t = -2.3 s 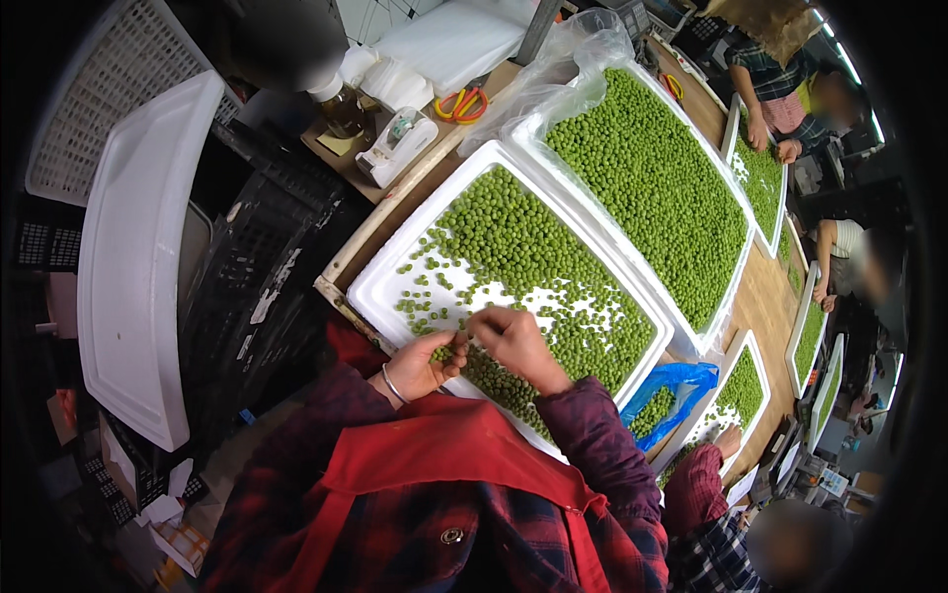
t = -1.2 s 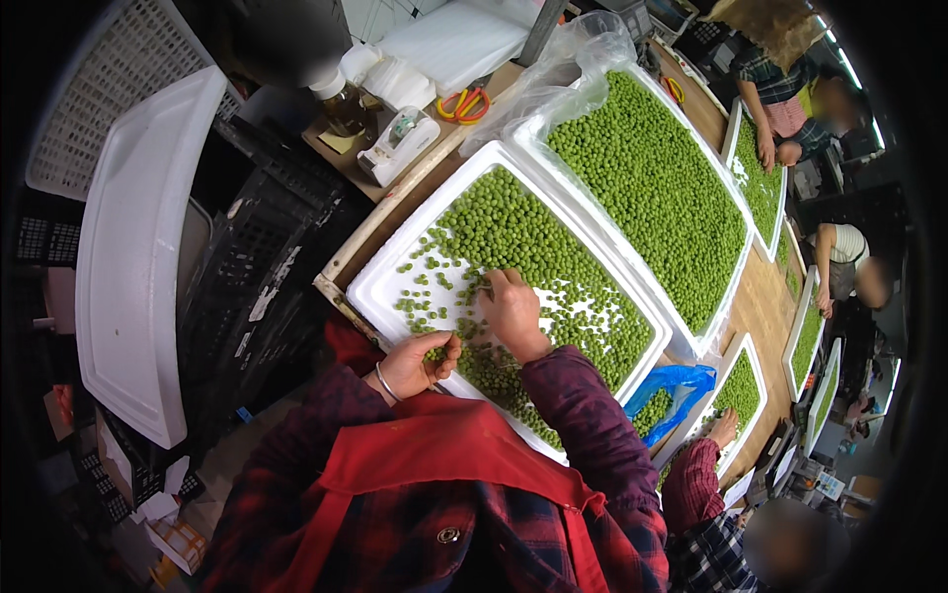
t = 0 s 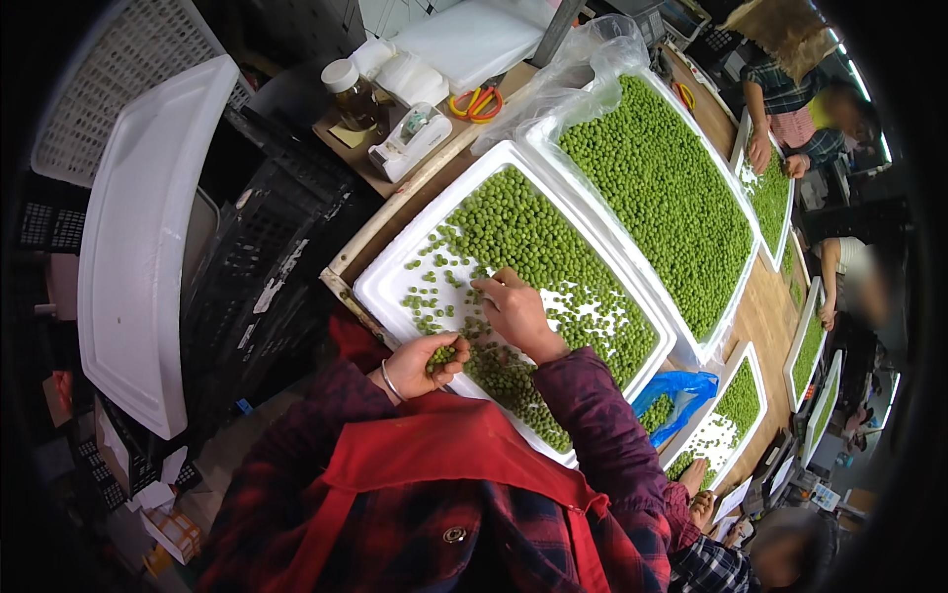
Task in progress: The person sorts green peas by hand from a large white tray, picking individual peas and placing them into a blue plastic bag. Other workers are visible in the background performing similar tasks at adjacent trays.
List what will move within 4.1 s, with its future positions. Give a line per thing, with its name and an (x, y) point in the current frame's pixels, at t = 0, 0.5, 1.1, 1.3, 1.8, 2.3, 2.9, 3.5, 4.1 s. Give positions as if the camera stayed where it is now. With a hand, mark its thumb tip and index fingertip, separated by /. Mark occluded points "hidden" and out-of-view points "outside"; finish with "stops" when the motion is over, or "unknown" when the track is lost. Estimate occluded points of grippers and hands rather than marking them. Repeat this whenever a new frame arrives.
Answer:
handful of green peas: (441, 356) (435, 358) (441, 374) (441, 373) (448, 387) (446, 393) (445, 390) (435, 355) (444, 361)
left hand: (451, 334)/(461, 347) (446, 334)/(455, 349) (456, 351)/(463, 369) (453, 348)/(463, 365) (466, 371)/(469, 392) (467, 382)/(473, 399) (464, 377)/(472, 394) (441, 331)/(454, 341) (455, 337)/(463, 353)
right hand: (491, 299)/(481, 286) (483, 301)/(491, 295) (478, 316)/(489, 312) (478, 315)/(489, 311) (453, 325)/(450, 318) (433, 326)/(430, 316) (424, 324)/(429, 323) (459, 347)/(456, 342) (521, 276)/(521, 271)

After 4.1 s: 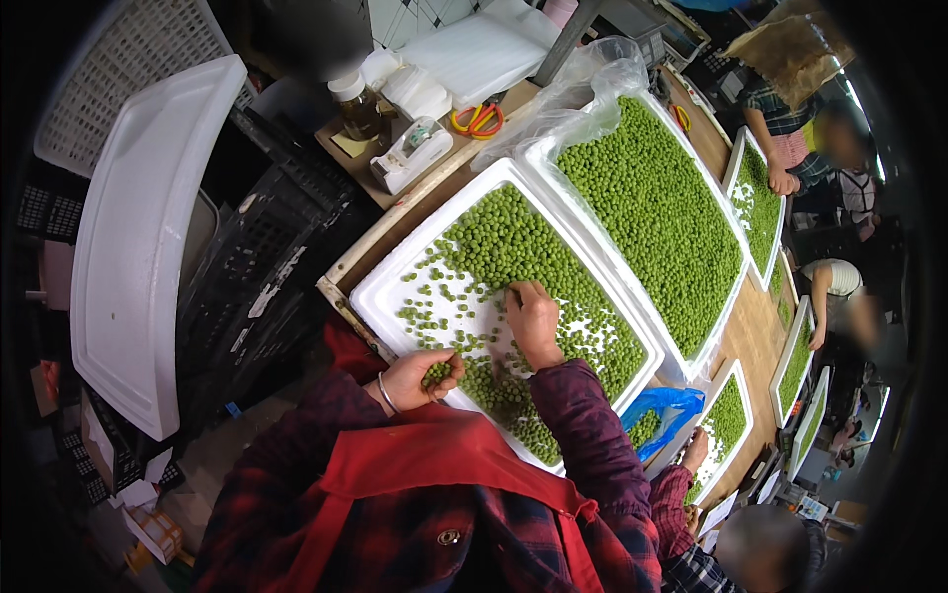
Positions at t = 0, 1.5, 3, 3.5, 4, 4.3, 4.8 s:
handful of green peas: (437, 374) (430, 382) (438, 374) (441, 376) (433, 374) (425, 368) (385, 355)
left hand: (449, 350)/(456, 366) (448, 362)/(449, 386) (451, 353)/(459, 370) (454, 357)/(460, 375) (453, 359)/(452, 381) (437, 346)/(441, 362) (391, 330)/(396, 348)

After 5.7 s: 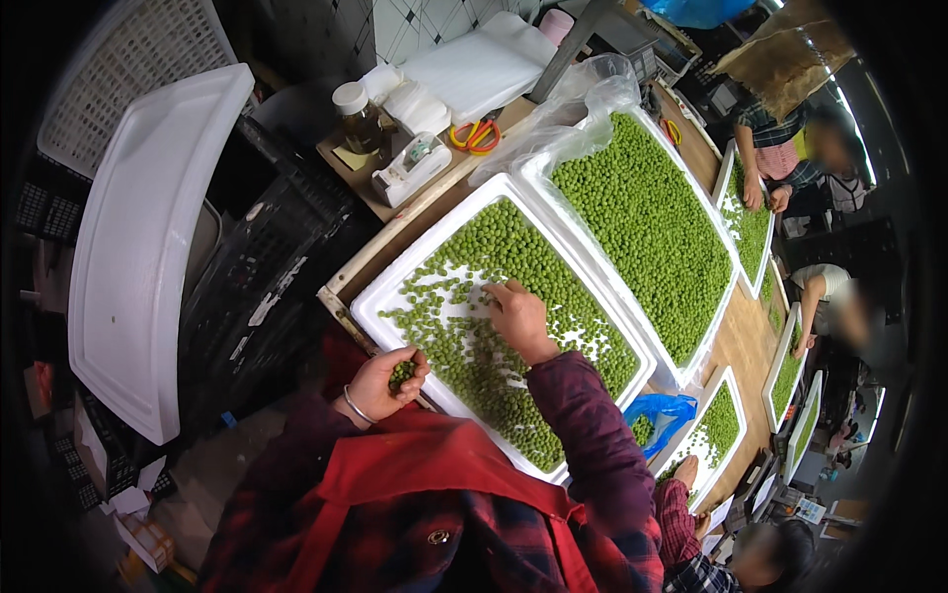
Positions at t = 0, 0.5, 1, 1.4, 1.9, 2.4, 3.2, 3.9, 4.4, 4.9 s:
handful of green peas: (401, 374) (402, 375) (409, 378) (417, 380) (416, 381) (357, 342) (391, 374) (390, 377) (390, 377) (322, 352)
left hand: (409, 347)/(415, 364) (411, 351)/(418, 366) (421, 354)/(427, 369) (428, 356)/(437, 372) (427, 356)/(437, 372) (357, 316)/(368, 330) (395, 348)/(406, 359) (395, 351)/(407, 358) (395, 350)/(406, 358) (320, 322)/(331, 324)
right hand: (495, 302)/(491, 292) (491, 293)/(493, 292) (495, 318)/(495, 317) (492, 297)/(492, 294) (489, 297)/(492, 295) (386, 393)/(388, 389) (447, 290)/(451, 286) (449, 285)/(450, 281) (444, 285)/(448, 283) (359, 449)/(358, 439)

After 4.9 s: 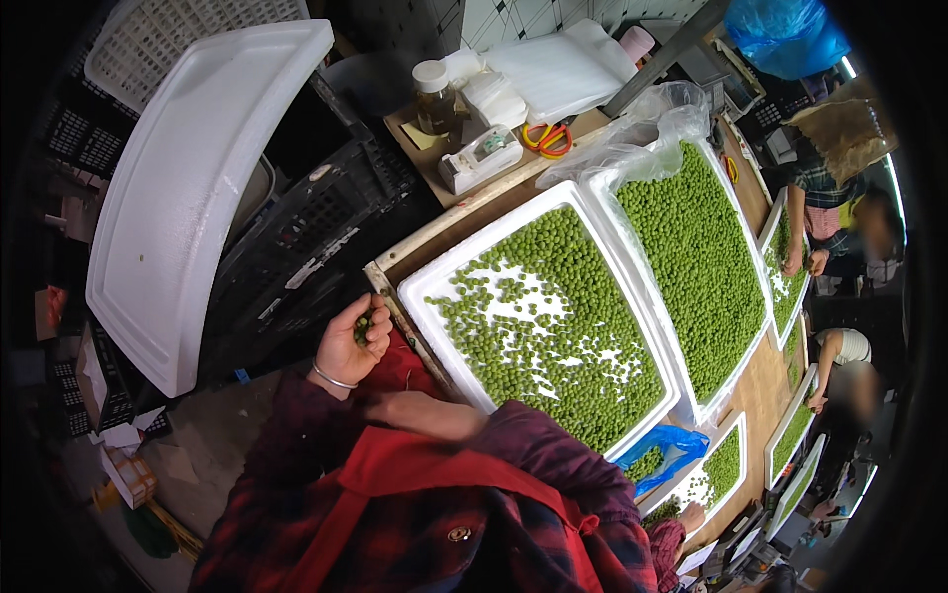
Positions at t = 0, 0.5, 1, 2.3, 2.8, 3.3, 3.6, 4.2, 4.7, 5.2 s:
handful of green peas: (363, 328) (390, 344) (403, 349) (424, 365) (428, 370) (428, 372) (427, 371) (423, 367) (435, 353) (434, 356)
left hand: (366, 297)/(378, 301) (395, 315)/(406, 322) (410, 322)/(421, 329) (435, 340)/(445, 352) (440, 345)/(448, 358) (441, 347)/(451, 362) (440, 348)/(450, 360) (433, 343)/(443, 354) (441, 327)/(450, 339) (443, 331)/(451, 344)
right hand: (381, 432)/(381, 422) (479, 329)/(477, 320) (489, 310)/(485, 296) (480, 317)/(476, 312) (471, 309)/(469, 302) (437, 295)/(443, 292) (434, 296)/(439, 295) (442, 298)/(442, 294) (507, 271)/(504, 262) (503, 265)/(506, 259)

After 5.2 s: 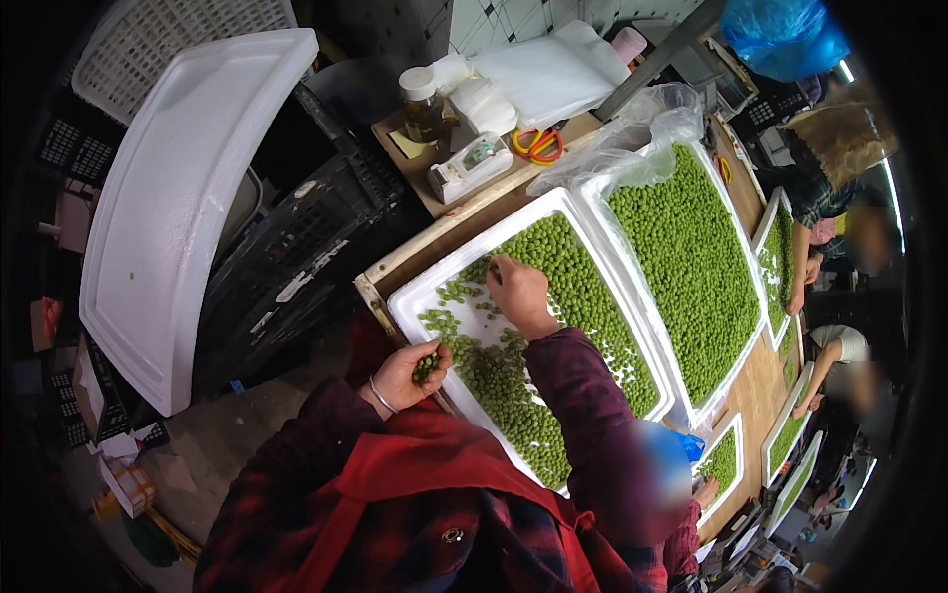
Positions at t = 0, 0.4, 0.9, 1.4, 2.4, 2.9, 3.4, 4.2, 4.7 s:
right hand: (492, 274)/(496, 268) (490, 275)/(494, 269) (465, 341)/(462, 337) (517, 305)/(516, 297) (505, 302)/(509, 299) (506, 300)/(510, 300) (484, 340)/(482, 337) (495, 340)/(494, 335) (492, 330)/(494, 324)

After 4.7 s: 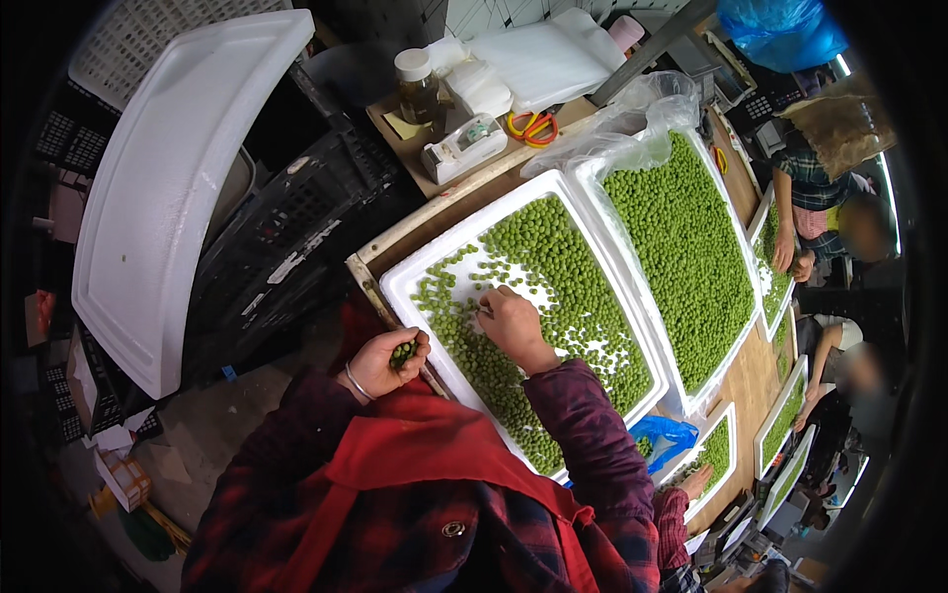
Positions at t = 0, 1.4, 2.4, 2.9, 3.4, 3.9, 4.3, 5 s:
handful of green peas: (401, 354) (372, 331) (396, 337) (368, 333) (374, 334) (381, 336) (392, 351) (400, 358)
left hand: (412, 330)/(420, 343) (376, 305)/(387, 315) (402, 309)/(411, 319) (370, 291)/(369, 319) (374, 293)/(374, 319) (386, 299)/(383, 323) (402, 318)/(405, 338) (413, 334)/(415, 350)
right hand: (485, 312)/(487, 306) (458, 305)/(460, 298) (476, 312)/(475, 312) (481, 322)/(474, 309) (472, 363)/(470, 355) (453, 347)/(456, 341) (455, 342)/(457, 337) (468, 318)/(466, 312)

